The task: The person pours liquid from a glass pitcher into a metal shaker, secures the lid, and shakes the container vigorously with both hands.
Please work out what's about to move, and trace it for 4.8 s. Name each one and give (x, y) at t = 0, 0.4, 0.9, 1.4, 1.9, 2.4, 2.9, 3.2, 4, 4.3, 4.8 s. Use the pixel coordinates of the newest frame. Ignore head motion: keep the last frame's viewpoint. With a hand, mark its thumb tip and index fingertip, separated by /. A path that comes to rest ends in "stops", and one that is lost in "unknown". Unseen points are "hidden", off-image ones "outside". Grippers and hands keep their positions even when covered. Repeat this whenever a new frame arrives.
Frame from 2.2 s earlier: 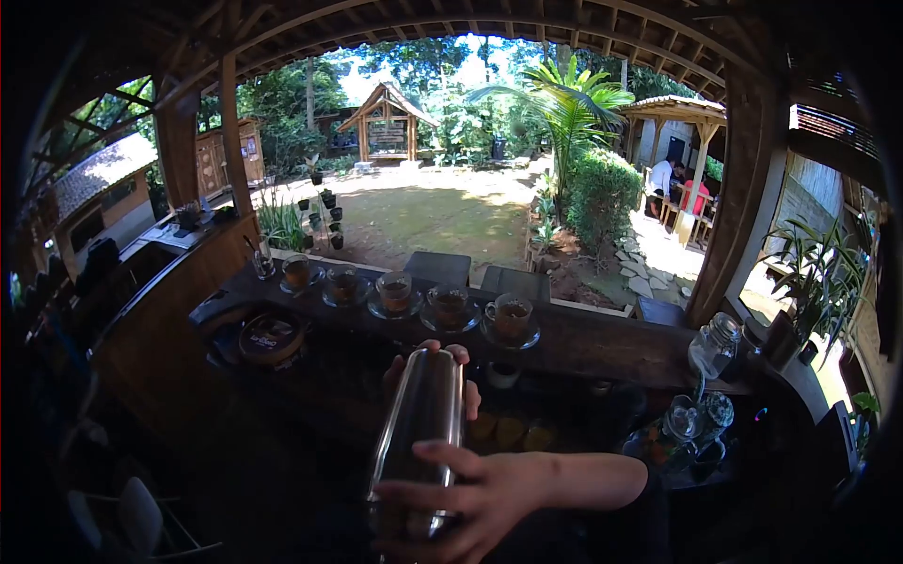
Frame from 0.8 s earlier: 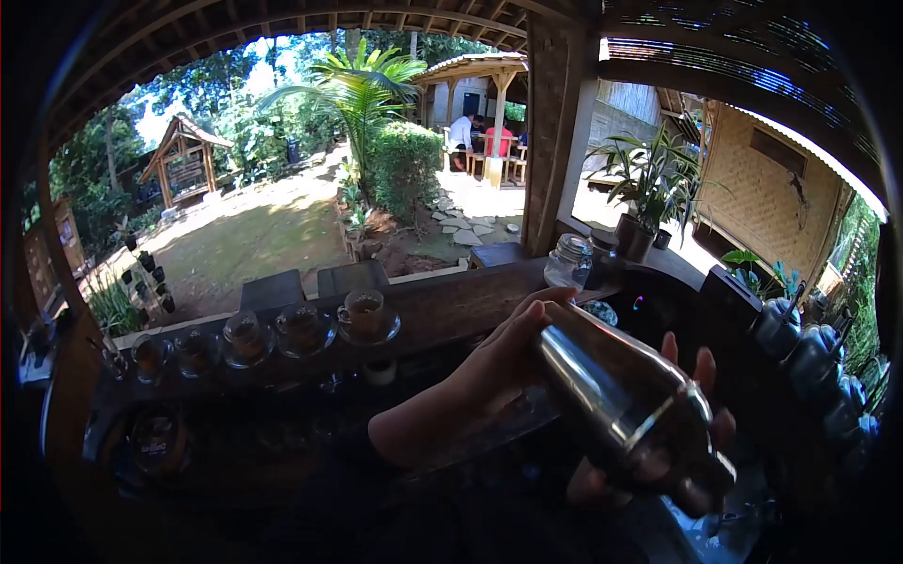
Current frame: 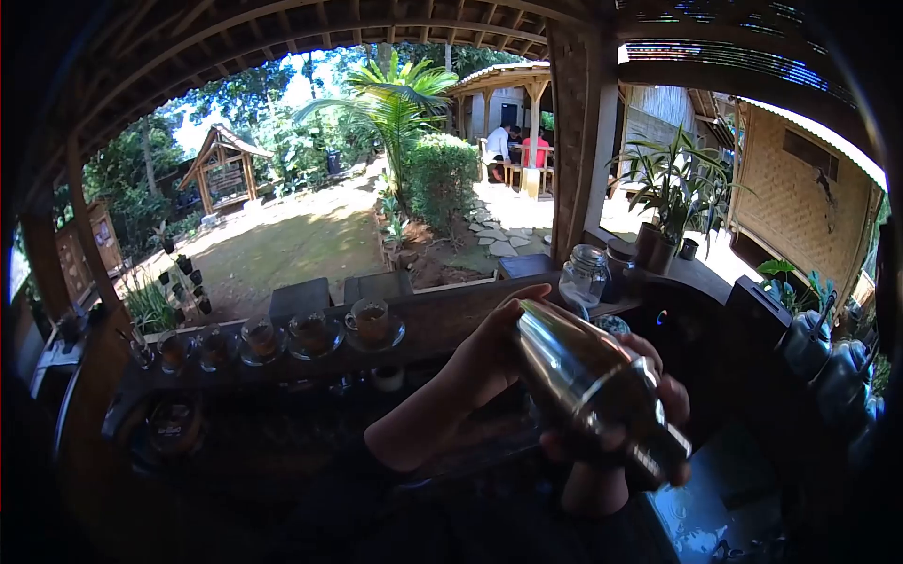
stainless steel cocktail shaker: (600, 386) (596, 352) (646, 356) (661, 367) (647, 384) (527, 402) (451, 399) (418, 423) (559, 401) (620, 359) (647, 359)
left hand: (511, 298)/(544, 290) (530, 324)/(559, 322) (564, 298)/(583, 289) (592, 300)/(609, 289) (563, 310)/(585, 302) (455, 311)/(495, 301) (399, 312)/(442, 307) (378, 308)/(432, 301) (501, 325)/(533, 322) (557, 332)/(574, 334) (582, 334)/(597, 333)
right hand: (554, 439)/(673, 416) (559, 390)/(667, 349) (644, 400)/(712, 332) (642, 437)/(730, 391) (612, 430)/(717, 380) (477, 453)/(625, 429) (409, 459)/(506, 452) (379, 470)/(503, 496) (501, 430)/(629, 448) (598, 395)/(702, 372) (628, 395)/(714, 357)

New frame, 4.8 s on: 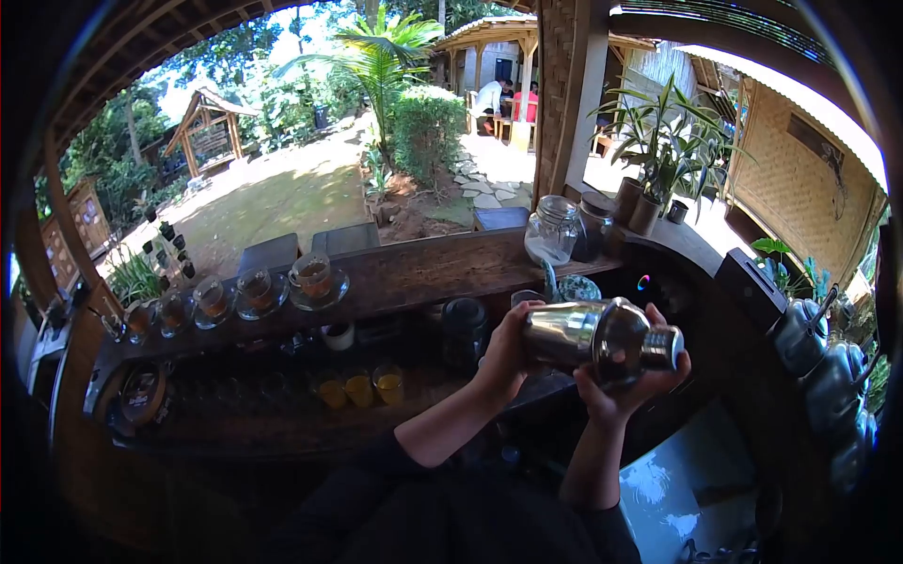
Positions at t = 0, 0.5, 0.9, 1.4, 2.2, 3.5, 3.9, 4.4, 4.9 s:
stainless steel cocktail shaker: (600, 338) (598, 365) (515, 314) (352, 338) (327, 315) (579, 327) (559, 333) (532, 312) (461, 383)
left hand: (521, 298)/(545, 298) (513, 298)/(540, 293) (443, 276)/(474, 275) (320, 280)/(361, 273) (321, 269)/(363, 274) (504, 298)/(535, 302) (484, 300)/(516, 299) (460, 288)/(491, 295) (385, 284)/(435, 289)
right hand: (564, 385)/(687, 350) (538, 411)/(683, 409) (466, 375)/(609, 350) (300, 377)/(366, 400) (272, 356)/(277, 383) (550, 378)/(671, 355) (543, 376)/(645, 348) (510, 362)/(613, 326) (397, 457)/(545, 467)

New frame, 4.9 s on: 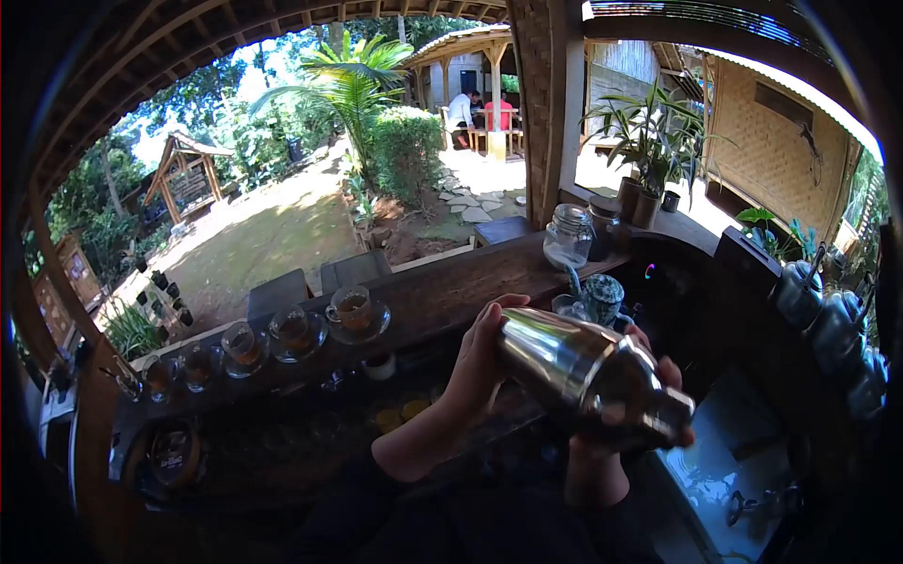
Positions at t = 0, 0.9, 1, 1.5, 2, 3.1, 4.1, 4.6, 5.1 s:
stainless steel cocktail shaker: (590, 374) (558, 384) (529, 444) (589, 406) (629, 374) (280, 424) (212, 454) (243, 492) (261, 509)
left hand: (492, 305)/(524, 304) (473, 304)/(514, 300) (448, 325)/(508, 303) (516, 294)/(558, 287) (549, 285)/(580, 273) (284, 421)/(288, 406) (212, 428)/(220, 411) (237, 421)/(254, 407) (233, 425)/(242, 408)
right hand: (559, 447)/(682, 408) (495, 428)/(638, 415) (487, 464)/(624, 434) (548, 423)/(654, 454) (612, 430)/(694, 419) (293, 478)/(251, 453) (234, 496)/(185, 498) (258, 517)/(238, 539) (287, 531)/outside

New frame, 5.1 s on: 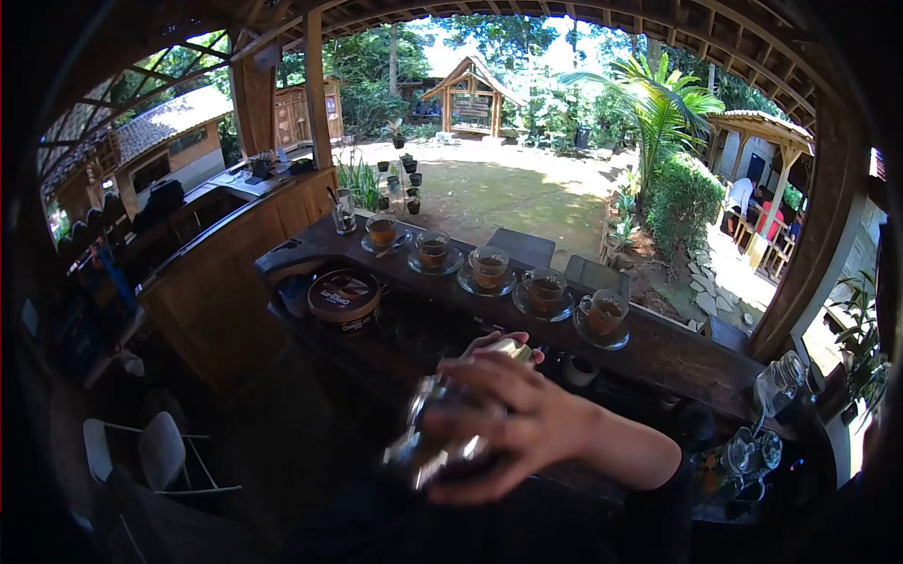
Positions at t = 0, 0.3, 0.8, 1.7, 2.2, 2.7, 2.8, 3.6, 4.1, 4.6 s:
stainless steel cocktail shaker: (454, 416) (474, 365) (473, 352) (403, 349) (431, 352) (477, 373) (480, 418) (577, 521) (591, 481) (562, 473)
left hand: (476, 330)/(505, 325) (483, 351)/(513, 347) (467, 338)/(496, 340) (410, 327)/(436, 328) (445, 336)/(472, 341) (480, 356)/(502, 354) (487, 366)/(513, 365) (560, 441)/(594, 445) (574, 428)/(604, 432) (530, 449)/(566, 435)
right hand: (464, 452)/(445, 482) (488, 419)/(476, 397) (461, 411)/(460, 375) (402, 398)/(372, 376) (421, 400)/(388, 372) (469, 434)/(467, 396) (479, 478)/(469, 477) outside (599, 537)/(615, 523) (565, 522)/(567, 512)

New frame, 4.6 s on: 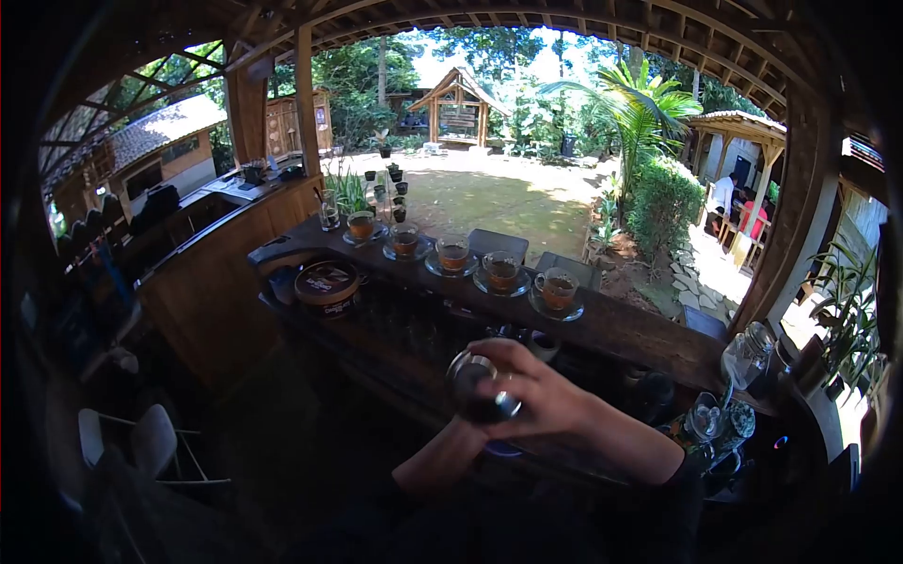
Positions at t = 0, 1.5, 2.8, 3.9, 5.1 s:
stainless steel cocktail shaker: (483, 386) (344, 283) (481, 365) (362, 333) (405, 333)
left hand: (461, 373)/(491, 361) (369, 274)/(383, 270) (471, 356)/(488, 347) (381, 275)/(407, 279) (408, 311)/(427, 309)
right hand: (487, 433)/(473, 401) (336, 312)/(303, 292) (481, 422)/(471, 377) (362, 375)/(334, 363) (391, 378)/(387, 324)

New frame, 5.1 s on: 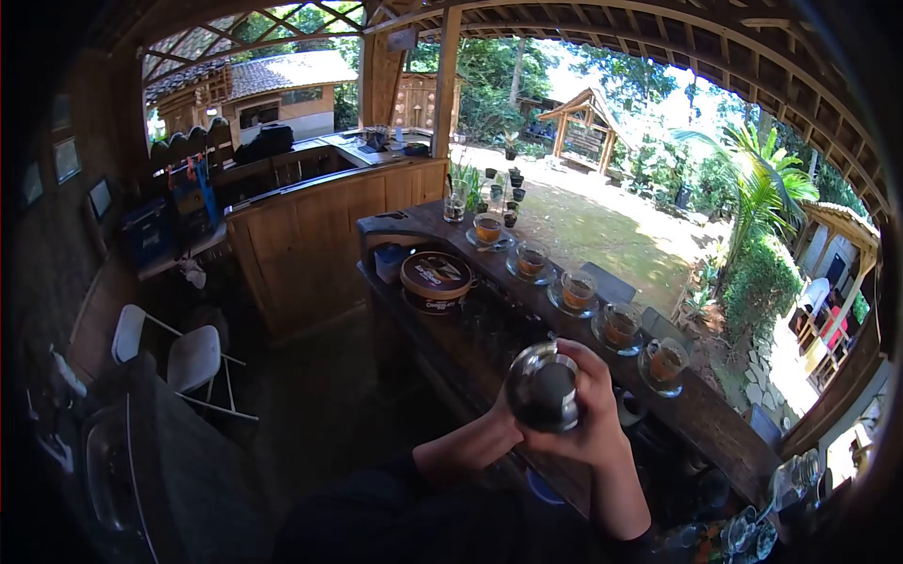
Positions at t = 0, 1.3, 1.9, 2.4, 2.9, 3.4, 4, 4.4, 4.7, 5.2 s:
stainless steel cocktail shaker: (545, 388) (533, 432) (540, 284) (495, 315) (524, 382) (563, 493) (597, 460) (544, 432) (526, 316) (477, 301)
left hand: (542, 355)/(563, 358) (541, 358)/(569, 370) (523, 301)/(544, 290) (522, 280)/(544, 280) (539, 323)/(567, 333) (571, 394)/(612, 410) (597, 386)/(632, 390) (548, 336)/(582, 348) (520, 293)/(538, 288) (504, 262)/(529, 271)
right hand: (525, 440)/(564, 398) (540, 474)/(543, 481) (503, 331)/(538, 258) (489, 350)/(479, 320) (514, 426)/(504, 416) (541, 554)/outside (585, 519)/(594, 528) (522, 509)/(512, 511) (506, 377)/(526, 330) (469, 336)/(465, 302)

